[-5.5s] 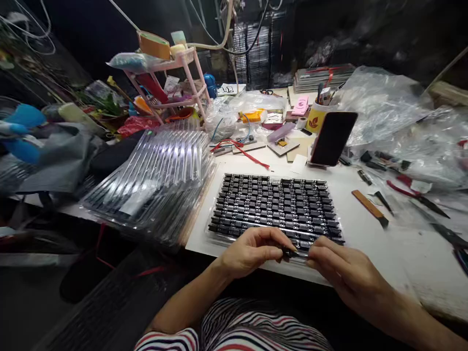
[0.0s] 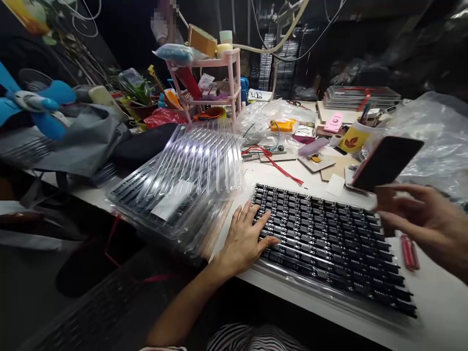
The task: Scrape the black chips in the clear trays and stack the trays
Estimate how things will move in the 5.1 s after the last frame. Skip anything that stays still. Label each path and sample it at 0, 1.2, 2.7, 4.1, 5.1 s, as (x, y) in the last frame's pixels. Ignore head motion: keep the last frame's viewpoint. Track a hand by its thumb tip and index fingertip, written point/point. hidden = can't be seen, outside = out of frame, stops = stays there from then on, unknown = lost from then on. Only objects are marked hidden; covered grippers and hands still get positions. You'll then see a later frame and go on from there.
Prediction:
orange-handled scraper knife: (386, 207) (266, 185) (276, 190) (326, 278) (342, 300)
left hand: (279, 240)/(270, 212) (280, 241)/(271, 212) (280, 238)/(271, 213) (256, 267)/(245, 225) (258, 258)/(254, 227)
right hand: (384, 216)/(387, 191) (262, 190)/(261, 175) (272, 189)/(277, 183) (323, 277)/(321, 256) (342, 297)/(336, 272)

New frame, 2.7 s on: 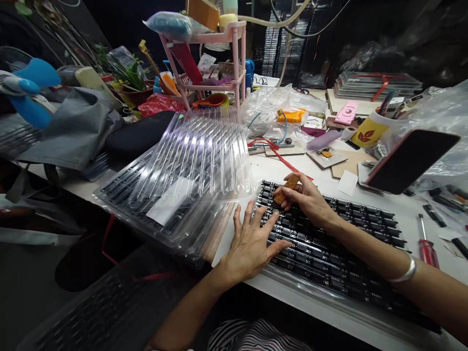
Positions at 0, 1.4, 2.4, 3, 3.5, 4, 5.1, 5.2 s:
clear tray of black chips: (333, 247) (333, 247) (336, 246) (344, 249) (345, 248) (332, 238) (340, 239) (341, 239)
orange-handled scraper knife: (286, 189) (347, 295) (369, 325) (403, 341) hidden hidden outside outside
left hand: (291, 243)/(279, 213) (263, 272)/(252, 228) (266, 264)/(262, 231) (270, 267)/(263, 230) (267, 271)/(260, 233) (268, 266)/(262, 230) (267, 262)/(262, 228) (266, 261)/(261, 228)
right hand: (283, 188)/(287, 181) (343, 292)/(339, 266) (368, 320)/(359, 287) (402, 333)/(387, 300) unknown

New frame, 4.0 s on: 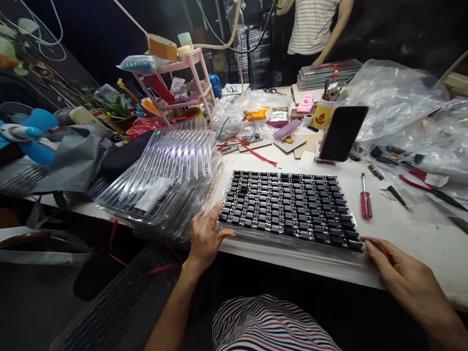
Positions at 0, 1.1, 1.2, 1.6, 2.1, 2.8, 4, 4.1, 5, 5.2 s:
orange-handled scraper knife: hidden (410, 256) (411, 255) (415, 254) (421, 254) (422, 254) (412, 219) (411, 217) (438, 220) (438, 220)
left hand: (233, 232)/(222, 204) (232, 229)/(223, 203) (231, 229)/(222, 203) (232, 230)/(224, 204) (231, 228)/(222, 203) (232, 227)/(222, 200) (246, 211)/(241, 189) (248, 209)/(243, 189) stops
right hand: (365, 246)/(360, 244) (378, 239)/(375, 238) (379, 238)/(375, 238) (383, 238)/(376, 238) (388, 238)/(380, 236) (389, 237)/(384, 236) unknown

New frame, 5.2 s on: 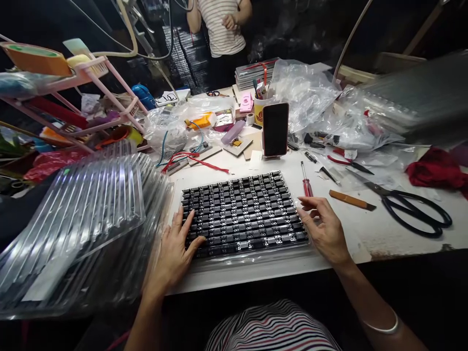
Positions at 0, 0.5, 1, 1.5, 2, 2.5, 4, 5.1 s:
orange-handled scraper knife: (352, 200) (344, 186) (338, 173) (305, 176) (302, 178) (301, 179) (297, 179) (308, 177)
left hand: (201, 233)/(193, 210) (232, 232)/(233, 215) (306, 234)/(291, 203) (307, 238)/(291, 204) (308, 238)/(292, 204) (308, 236)/(293, 203) (315, 234)/(293, 206) (181, 215)/(174, 199)
right hand: (301, 210)/(298, 199) (333, 189)/(333, 190) (333, 174)/(337, 173) (302, 177)/(300, 171) (295, 177)/(300, 175) (295, 178)/(300, 177) (293, 183)/(292, 158) (305, 180)/(307, 168)

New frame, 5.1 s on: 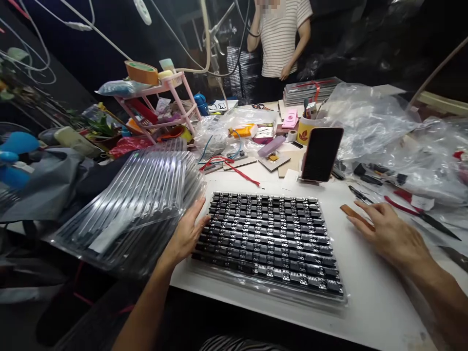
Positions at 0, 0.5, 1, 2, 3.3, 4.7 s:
clear tray of black chips: (266, 239) (266, 239) (266, 239) (266, 239) (267, 243) (323, 336)
orange-handled scraper knife: (352, 214) (363, 221) stops
clear ribbed plastic lid: (152, 187) (136, 188) (129, 175) (214, 179) (266, 240) (328, 339)
left hand: (210, 216)/(206, 198) (135, 218)/(169, 199) (173, 224)/(173, 208) (152, 246)/(156, 227) (207, 214)/(211, 207) (275, 243)/(273, 237)
right hand: (349, 216)/(353, 203) (350, 258)/(341, 241) (337, 275)/(338, 255) (356, 269)/(363, 245) (324, 229)/(322, 211) outside

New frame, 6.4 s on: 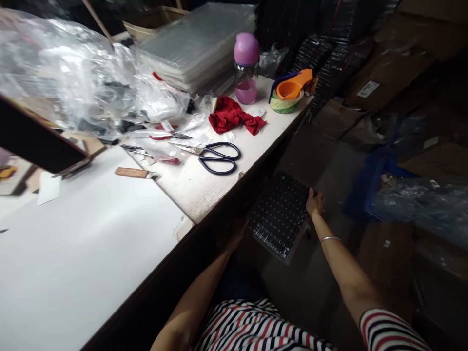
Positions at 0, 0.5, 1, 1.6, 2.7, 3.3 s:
lidded chip tray with white label: hidden hidden hidden outside (77, 305) (110, 266)

